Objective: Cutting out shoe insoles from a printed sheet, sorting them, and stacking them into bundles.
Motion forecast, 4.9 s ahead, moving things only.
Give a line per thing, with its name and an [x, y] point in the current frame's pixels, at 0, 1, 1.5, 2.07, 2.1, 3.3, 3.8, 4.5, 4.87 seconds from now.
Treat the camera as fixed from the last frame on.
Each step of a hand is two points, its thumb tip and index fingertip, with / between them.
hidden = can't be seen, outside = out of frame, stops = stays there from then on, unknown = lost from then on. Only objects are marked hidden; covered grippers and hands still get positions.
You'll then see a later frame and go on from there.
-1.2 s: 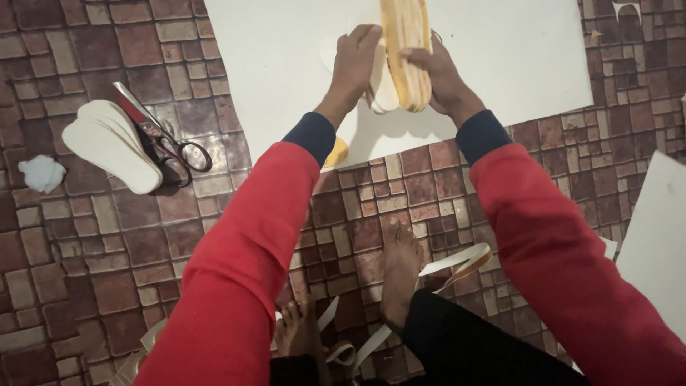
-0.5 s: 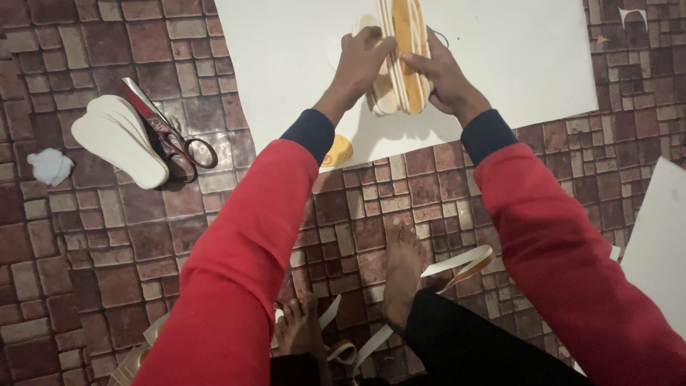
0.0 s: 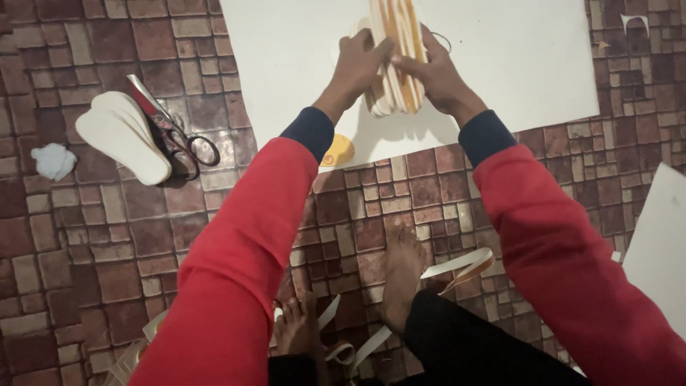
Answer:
yellow printed insole: [401, 56] hidden hidden [283, 49] [287, 48] hidden [231, 31] [271, 48] [285, 73]
bunch of large white insoles: [381, 64] [217, 101] [245, 68] [254, 64] [257, 63] [180, 96] stops
bunch of small white insoles: [412, 58] [321, 75] [265, 70] [304, 64] [307, 62] [306, 82] [353, 64] [380, 64] [380, 64]
single white insole: hidden hidden hidden hidden hidden [296, 83] [319, 86] [319, 86] [348, 59]
left hand: [388, 40]/[369, 55] [203, 85]/[200, 86] [242, 55]/[248, 68] [236, 52]/[231, 69] [236, 55]/[236, 71] [262, 77]/[273, 56] [208, 43]/[206, 46] [229, 56]/[241, 51] [245, 80]/[253, 76]
right hand: [392, 57]/[395, 24] [310, 74]/[324, 43] [247, 84]/[266, 33] [297, 47]/[278, 53] [302, 44]/[277, 53] [305, 94]/[308, 65] [353, 87]/[363, 46] [325, 100]/[340, 60] [352, 95]/[360, 64]

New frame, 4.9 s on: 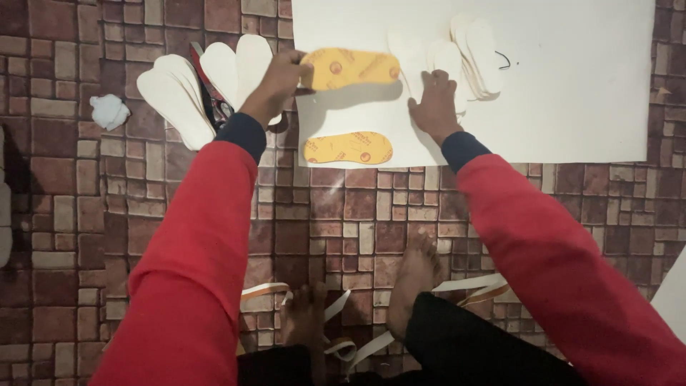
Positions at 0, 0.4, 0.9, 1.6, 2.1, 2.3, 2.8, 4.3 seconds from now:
yellow printed insole: [349, 68] [346, 104] [350, 106] stops
left hand: [310, 68]/[317, 66] [314, 106]/[302, 96] [315, 111]/[306, 92] [315, 118]/[305, 105] [308, 115]/[292, 95] [311, 119]/[303, 106] stops
right hand: [406, 100]/[420, 71] [386, 116]/[382, 92] [387, 122]/[386, 103] [386, 123]/[384, 105] stops

